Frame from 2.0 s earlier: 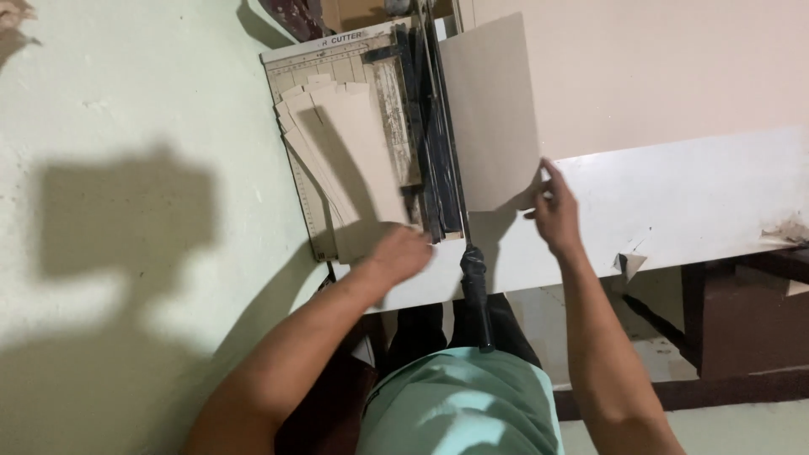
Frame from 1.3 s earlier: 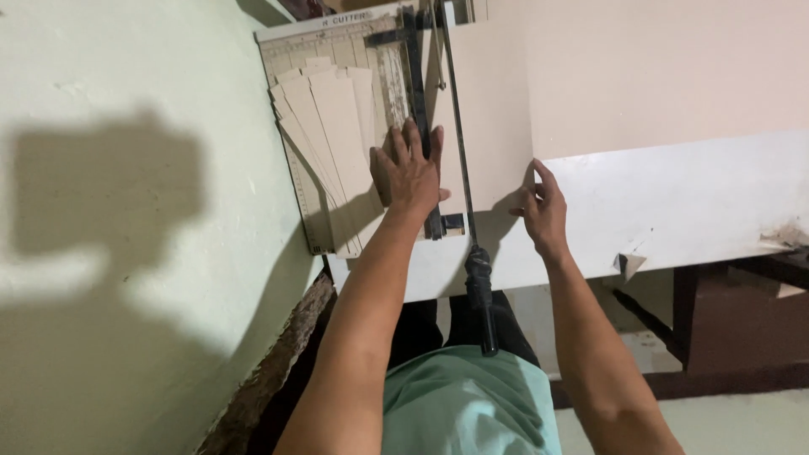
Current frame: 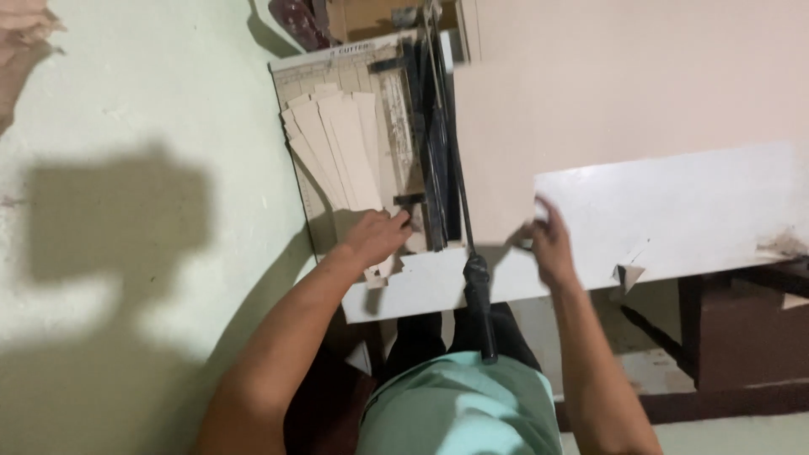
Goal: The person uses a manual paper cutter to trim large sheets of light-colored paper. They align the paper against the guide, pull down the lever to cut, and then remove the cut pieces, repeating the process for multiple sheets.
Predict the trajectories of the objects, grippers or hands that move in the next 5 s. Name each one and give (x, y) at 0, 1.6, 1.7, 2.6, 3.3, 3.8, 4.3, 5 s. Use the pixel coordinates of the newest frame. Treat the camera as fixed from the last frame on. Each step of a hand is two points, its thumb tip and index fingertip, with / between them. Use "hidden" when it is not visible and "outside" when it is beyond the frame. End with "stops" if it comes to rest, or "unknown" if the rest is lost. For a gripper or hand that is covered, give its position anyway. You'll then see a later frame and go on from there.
paper cutter lever with black handle: (465, 217) (465, 217) (465, 217) (465, 217) (461, 199) (470, 213) stops
small beige paper sheet: (494, 154) (473, 136) (472, 133) (456, 142) (460, 147) (466, 142) (469, 149) (448, 146)
beige paper strip: hidden (423, 164) (364, 165) (353, 173) hidden hidden hidden hidden
beige paper strip: hidden hidden hidden hidden hidden (410, 172) (362, 182) (362, 172)
left hand: (401, 242)/(399, 242) (434, 234)/(435, 239) (420, 264)/(421, 254) (439, 208)/(432, 163) (441, 206)/(437, 154) (432, 265)/(428, 269) (390, 201)/(361, 168) (390, 186)/(345, 154)
right hand: (528, 223)/(539, 194) (491, 214)/(507, 192) (496, 207)/(501, 185) (486, 242)/(499, 214) (460, 294)/(479, 255) (474, 215)/(491, 208) (473, 221)/(476, 225) (453, 176)/(459, 175)

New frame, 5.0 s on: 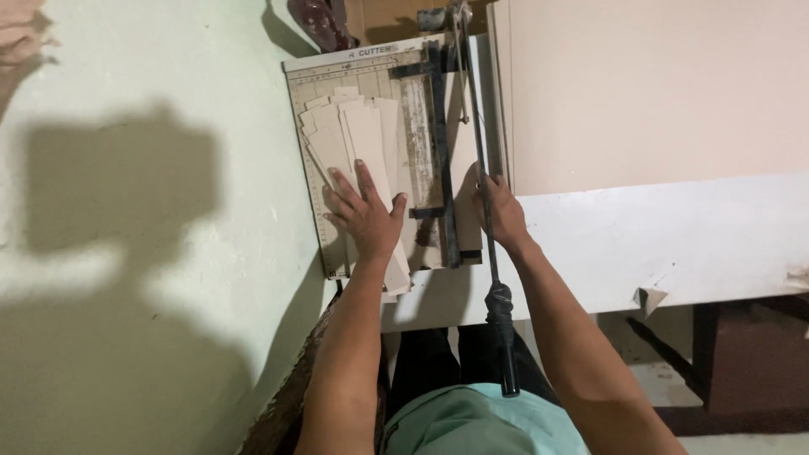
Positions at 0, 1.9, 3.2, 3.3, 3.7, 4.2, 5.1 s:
small beige paper sheet: (465, 158) (412, 169) hidden hidden hidden hidden hidden
stack of beige paper strips: (356, 177) (356, 177) (359, 172) (357, 169) (354, 171) (365, 169) (342, 168)
left hand: (403, 198)/(355, 164) (451, 255)/(450, 257) (389, 204)/(332, 192) (389, 202)/(332, 197) (364, 205)/(324, 195) (390, 203)/(336, 190) (361, 200)/(313, 188)
right hand: (470, 192)/(475, 189) (554, 309)/(557, 287) (535, 249)/(600, 217) (538, 251)/(601, 217) (536, 250)/(600, 215) stops

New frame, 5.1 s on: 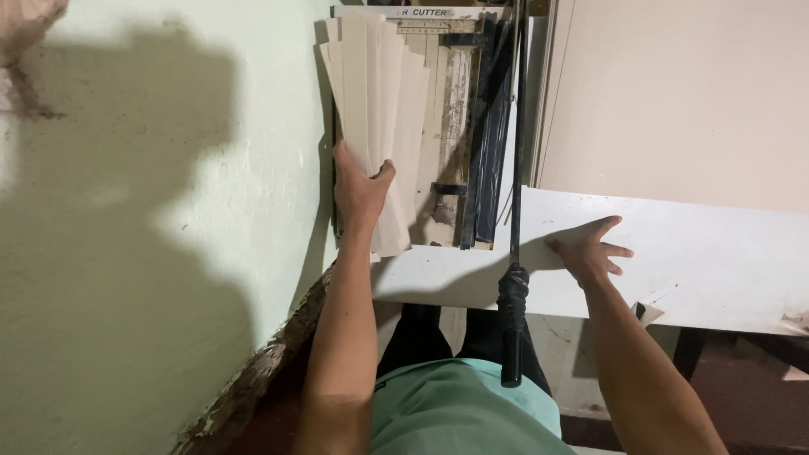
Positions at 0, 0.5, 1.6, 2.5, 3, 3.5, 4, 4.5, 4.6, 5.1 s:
large beige paper sheet: (683, 101) (683, 101) (683, 101) (765, 90) (753, 84) (714, 88) (719, 157) (701, 192) (696, 183) (667, 179)
stack of beige paper strips: (375, 126) (392, 127) (385, 136) stops
left hand: (388, 162)/(342, 142) (411, 158)/(358, 139) (466, 187)/(448, 155) (548, 210)/(532, 176) (556, 218)/(537, 178) (562, 212)/(535, 180) (535, 243)/(527, 254) (487, 265)/(484, 272) (464, 241)/(466, 236) (477, 183)/(474, 141)
right hand: (546, 245)/(617, 218) (548, 246)/(620, 220) (650, 176)/(658, 206) (582, 201)/(551, 153) (597, 77)/(602, 60) (618, 20)/outside (679, 174)/(736, 164) (568, 259)/(562, 274) (560, 250)/(555, 258) (555, 235)/(550, 236)

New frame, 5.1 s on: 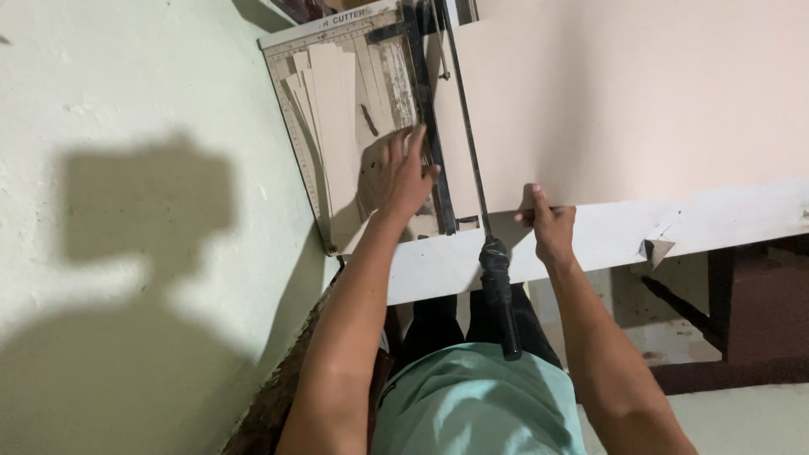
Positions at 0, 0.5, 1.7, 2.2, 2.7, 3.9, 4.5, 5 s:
paper cutter lever with black handle: (480, 192) (480, 192) (480, 192) (471, 189) (476, 193) (470, 178) (480, 194) (480, 194)
large beige paper sheet: (626, 104) (619, 87) (627, 84) (654, 77) (664, 76) (652, 77) (660, 86) (652, 90)
beige paper strip: hidden hidden hidden hidden (372, 127) (335, 133) hidden hidden
beige paper strip: hidden hidden hidden hidden hidden hidden (359, 124) (330, 138)
left hand: (436, 163)/(422, 123) (451, 162)/(436, 103) (444, 172)/(434, 99) (447, 173)/(437, 104) (423, 223)/(424, 226) (451, 182)/(442, 116) (393, 228)/(391, 238) (439, 159)/(431, 129)
right hand: (535, 192)/(531, 195) (530, 175)/(529, 176) (504, 200)/(509, 223) (477, 280)/(496, 234) (586, 173)/(566, 187) (482, 278)/(498, 232) (576, 170)/(581, 187) (541, 189)/(534, 196)

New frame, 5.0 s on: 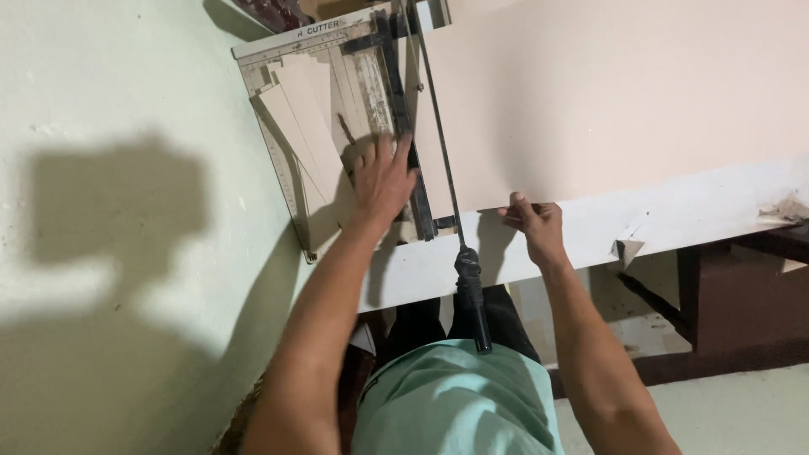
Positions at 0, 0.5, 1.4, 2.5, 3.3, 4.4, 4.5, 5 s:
paper cutter lever with black handle: (454, 202) (454, 202) (454, 202) (454, 202) (454, 202) (454, 202) (454, 202) (447, 182)
large beige paper sheet: (613, 101) (605, 102) (630, 87) (620, 90) (634, 85) (604, 91) (604, 91) (634, 83)
beige paper strip: hidden hidden (349, 136) (312, 148) hidden hidden hidden hidden
beige paper strip: hidden hidden hidden hidden (405, 137) (317, 151) hidden hidden
left hand: (416, 168)/(407, 139) (428, 190)/(415, 122) (400, 237)/(399, 243) (426, 191)/(412, 121) (432, 227)/(427, 234) (431, 192)/(418, 129) stops
right hand: (515, 195)/(509, 202) (501, 225)/(501, 214) (544, 177)/(529, 195) (485, 219)/(493, 208) (536, 185)/(550, 192) (498, 190)/(493, 204) (495, 195)/(490, 215) (460, 278)/(471, 238)

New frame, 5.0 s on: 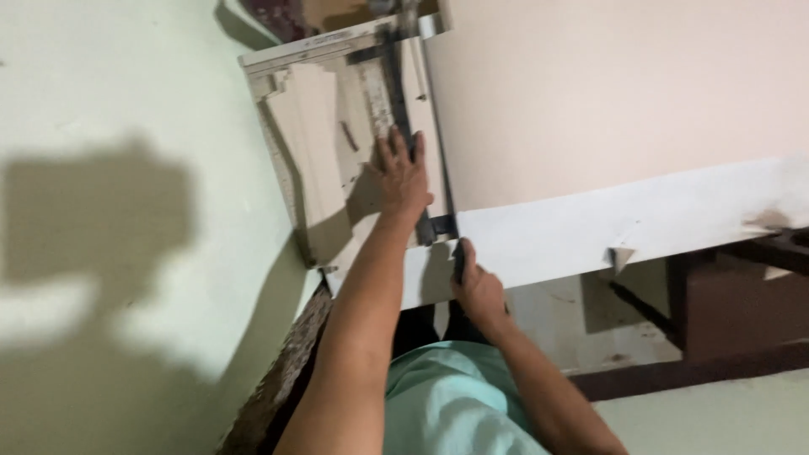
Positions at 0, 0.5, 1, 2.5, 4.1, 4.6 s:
paper cutter lever with black handle: (447, 190) (455, 208) stops
large beige paper sheet: (626, 99) (618, 99) (608, 110) (638, 102) (638, 102) (639, 139)
beige paper strip: hidden (396, 145) (315, 161) hidden hidden hidden
beige paper strip: hidden hidden hidden (394, 140) (319, 160) hidden
beige paper strip: hidden hidden hidden hidden (427, 138) (324, 160)
left hand: (433, 201)/(423, 137) (424, 235)/(419, 235) (432, 197)/(425, 146) (429, 231)/(427, 234) (446, 203)/(448, 195) (370, 230)/(372, 223)
right hand: (460, 283)/(470, 244) (525, 190)/(524, 202) (493, 207)/(487, 214) (534, 196)/(536, 208) (487, 271)/(497, 244) (530, 219)/(527, 229)

